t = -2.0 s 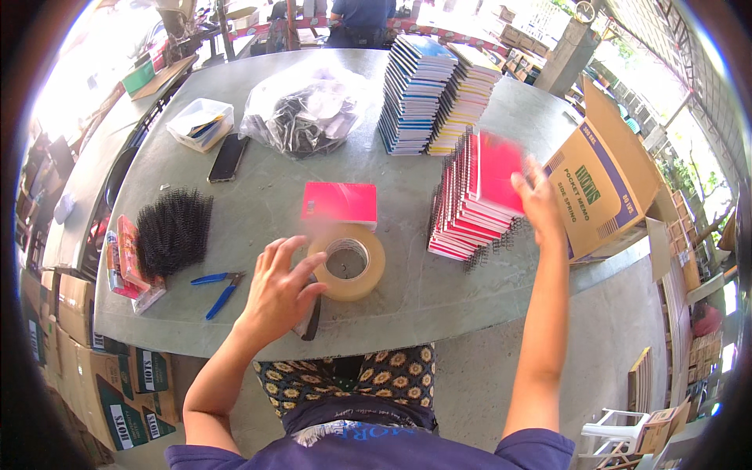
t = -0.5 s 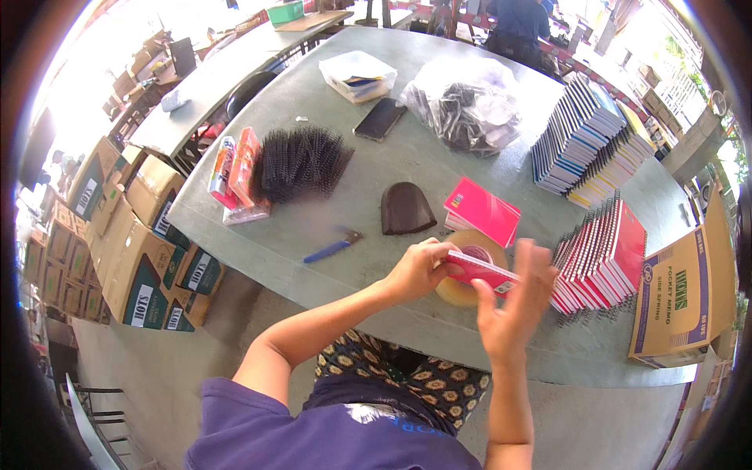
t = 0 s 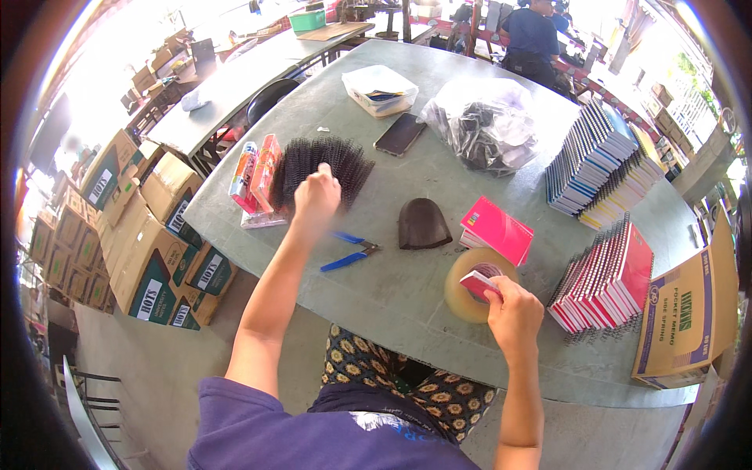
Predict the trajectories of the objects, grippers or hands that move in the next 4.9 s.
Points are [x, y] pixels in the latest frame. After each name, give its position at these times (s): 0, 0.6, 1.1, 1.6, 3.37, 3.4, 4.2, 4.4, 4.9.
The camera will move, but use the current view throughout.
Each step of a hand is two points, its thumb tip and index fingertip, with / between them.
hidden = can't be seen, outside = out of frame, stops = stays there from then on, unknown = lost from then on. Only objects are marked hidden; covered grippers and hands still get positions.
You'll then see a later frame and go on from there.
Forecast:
dark rounded rubber pad: [423, 224] [423, 224] [423, 224] [423, 224] [423, 224] [430, 227] [443, 300] [467, 276] [465, 275]
black spiral binding coil: hidden [386, 204] [422, 240] [440, 263] [439, 257] [435, 256] [433, 233] [444, 239] hidden
black spiral binding coil: hidden [385, 221] [405, 241] stops
left hand: [334, 180]/[324, 176] [375, 199]/[367, 191] [438, 222]/[429, 218] [456, 265]/[455, 259] [450, 221]/[443, 202] [447, 202]/[437, 187] [445, 296]/[464, 289] [466, 266]/[483, 253] [456, 263]/[468, 251]
right hand: [491, 292]/[494, 285] [485, 281]/[484, 268] [477, 271]/[479, 264] [479, 273]/[475, 259] [471, 277]/[478, 262] [469, 278]/[477, 263] [499, 285]/[502, 273] [497, 292]/[501, 280] [496, 299]/[498, 285]

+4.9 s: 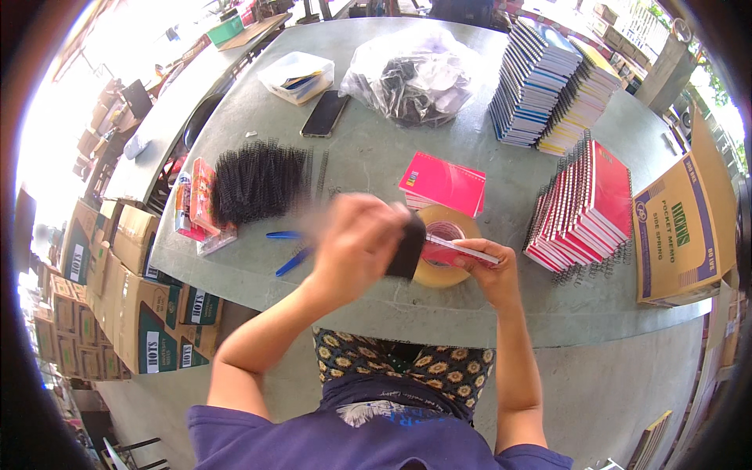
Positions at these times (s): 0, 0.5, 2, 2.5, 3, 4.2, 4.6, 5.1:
red pocket notebook: [452, 251] [452, 254] [445, 257] [434, 253] [440, 254] [615, 187] stops
red pocket notebook: [443, 182] [443, 182] [443, 182] [443, 182] [443, 182] [442, 181] [440, 174] [481, 215]
dark rounded rubber pad: [404, 246] [435, 238] [380, 314] stops
black spiral binding coil: hidden hidden [443, 248] [439, 247] [445, 248] [594, 173] stops
left hand: [394, 234]/[400, 219] [408, 229]/[419, 209] [442, 260]/[452, 241] [468, 269]/[471, 247] [466, 280]/[478, 261] [332, 230]/[330, 223] [404, 243]/[400, 230] [437, 226]/[439, 218]
right hand: [457, 259]/[455, 242] [454, 261]/[452, 244] [461, 268]/[462, 252] [463, 269]/[465, 258] [465, 271]/[466, 259] [412, 190]/[416, 178] [428, 186]/[426, 170] [523, 244]/[546, 223]

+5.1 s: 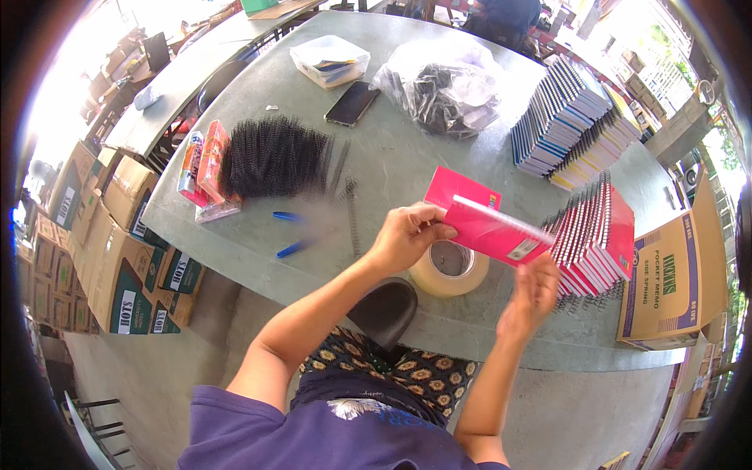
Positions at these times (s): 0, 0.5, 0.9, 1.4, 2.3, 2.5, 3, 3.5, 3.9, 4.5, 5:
red pocket notebook: [496, 233] [459, 251] [465, 252] [465, 254] [457, 255] [457, 256] [457, 257] [456, 250] [464, 261] [462, 263] [454, 250]
dark rounded rubber pad: [384, 310] [384, 310] [384, 310] [384, 310] [384, 310] [384, 310] [384, 310] [408, 227] [425, 248] [446, 257] [450, 285]
black spiral binding coil: [353, 216] [354, 217] [387, 206] [357, 211] stops
black spiral binding coil: [340, 167] [340, 167] [340, 167] [344, 157] [403, 231] [404, 230] [403, 228] [430, 222] [445, 246] [439, 235] [434, 226]
left hand: [454, 235]/[456, 228] [349, 241]/[362, 234] [376, 209]/[376, 195] [381, 166]/[376, 159] [416, 233]/[414, 222] [415, 238]/[413, 219] [416, 237]/[410, 213] [395, 224]/[409, 204] [412, 238]/[429, 224] [437, 245]/[452, 230] [457, 269]/[475, 253]
right hand: [531, 267]/[555, 251] [449, 246]/[455, 240] [451, 245]/[456, 240] [446, 235]/[447, 230] [430, 250]/[429, 233] [422, 237]/[429, 225] [422, 241]/[429, 230] [460, 261]/[463, 241] [461, 271]/[463, 251] [452, 275]/[454, 254] [457, 269]/[452, 249]

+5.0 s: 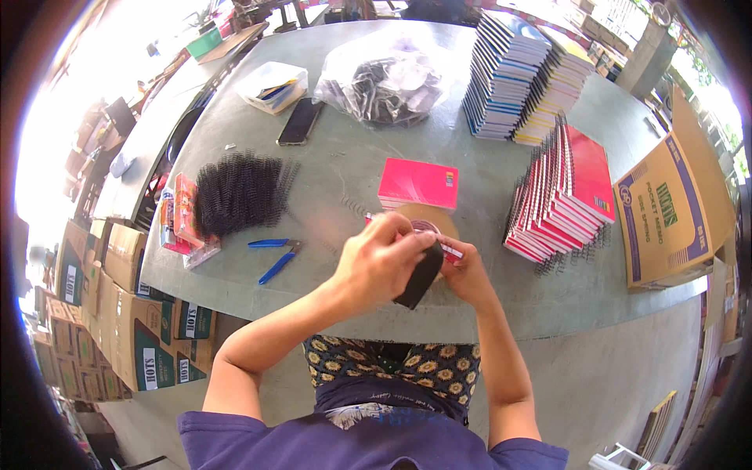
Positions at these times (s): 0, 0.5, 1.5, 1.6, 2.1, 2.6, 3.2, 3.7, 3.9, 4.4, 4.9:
red pocket notebook: [416, 240] [405, 243] [450, 240] [480, 219] [616, 151] [598, 170] [593, 166] stops
red pocket notebook: [419, 182] [419, 182] [419, 182] [419, 182] [419, 182] [419, 182] [420, 184] [418, 184] [426, 224] [426, 241] [426, 239]
dark rounded rubber pad: [418, 275] [360, 292] stops
black spiral binding coil: [388, 221] [403, 237] [452, 223] [475, 194] [608, 129] [614, 184] hidden hidden hidden hidden hidden
left hand: [419, 258]/[431, 238] [358, 277]/[362, 254] [421, 222]/[425, 188] [427, 201]/[420, 154] [586, 180]/[610, 158] [559, 166]/[554, 139] [381, 205]/[392, 191] [388, 201]/[397, 188] [390, 217]/[395, 203] [408, 245]/[405, 198] [409, 254]/[412, 240]
right hand: [429, 257]/[419, 238] [425, 256]/[421, 231] [474, 249]/[472, 233] [511, 237]/[511, 217] [600, 225]/[609, 203] [605, 222]/[612, 203] [473, 231]/[469, 213] [429, 218]/[435, 190] [454, 227]/[456, 209] [441, 249]/[462, 215] [408, 250]/[415, 227]

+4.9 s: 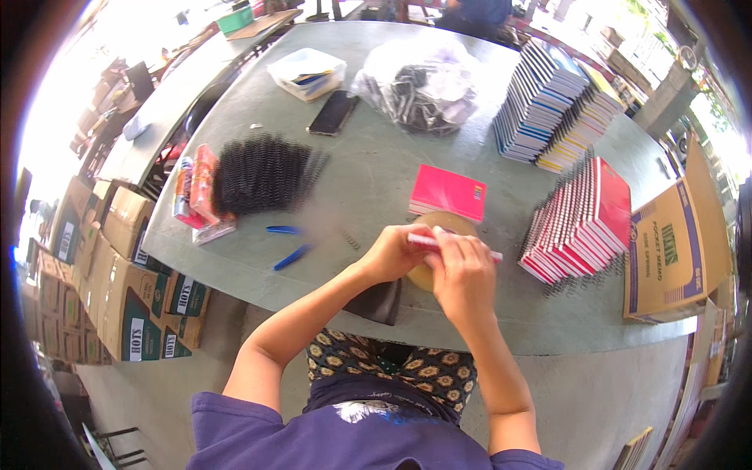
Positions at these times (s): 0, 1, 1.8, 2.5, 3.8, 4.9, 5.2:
dark rounded rubber pad: [376, 301] [376, 301] [376, 301] [380, 231] [406, 235] [425, 310] [441, 299]
black spiral binding coil: [348, 237] [374, 237] [386, 230] [429, 231] [450, 239] [444, 244] [447, 248]
left hand: [429, 259]/[434, 246] [396, 239]/[398, 229] [393, 238]/[386, 221] [362, 222]/[365, 193] [392, 226]/[404, 213] [427, 299]/[432, 279] [437, 268]/[443, 251]
right hand: [433, 255]/[443, 233] [430, 236]/[427, 227] [416, 240]/[422, 233] [460, 253]/[460, 238] [455, 262]/[455, 245] [458, 264]/[457, 246] [451, 265]/[451, 250]

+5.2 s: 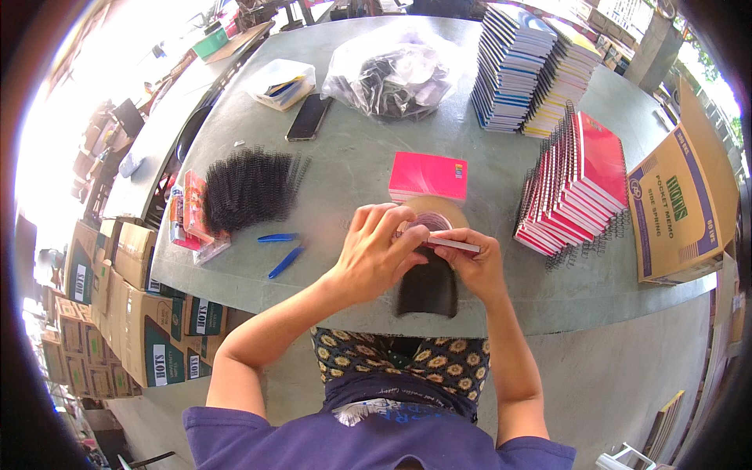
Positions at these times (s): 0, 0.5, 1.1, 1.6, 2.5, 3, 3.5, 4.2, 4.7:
red pocket notebook: [430, 241] [429, 239] [426, 239] [439, 245] [433, 243] [430, 242] [427, 251] [419, 252] [632, 134]
dark rounded rubber pad: [427, 286] [427, 286] [427, 303] [422, 258] [454, 263] [359, 287] stops
black spiral binding coil: [411, 234] [414, 231] [402, 231] hidden hidden [431, 233] [428, 242] [420, 242] [617, 130]
left hand: [421, 256]/[421, 238] [420, 238]/[415, 224] [420, 312]/[420, 269] [408, 251]/[418, 232] [435, 262]/[458, 244] [384, 268]/[389, 241] [467, 269]/[469, 258] [458, 274]/[466, 262] [421, 233]/[427, 214]
right hand: [436, 250]/[434, 235] [437, 245]/[434, 229] [449, 246]/[448, 236] [453, 251]/[456, 232] [451, 260]/[448, 243] [457, 254]/[458, 231] [461, 265]/[460, 254] [456, 269]/[456, 256] [627, 184]/[630, 155]

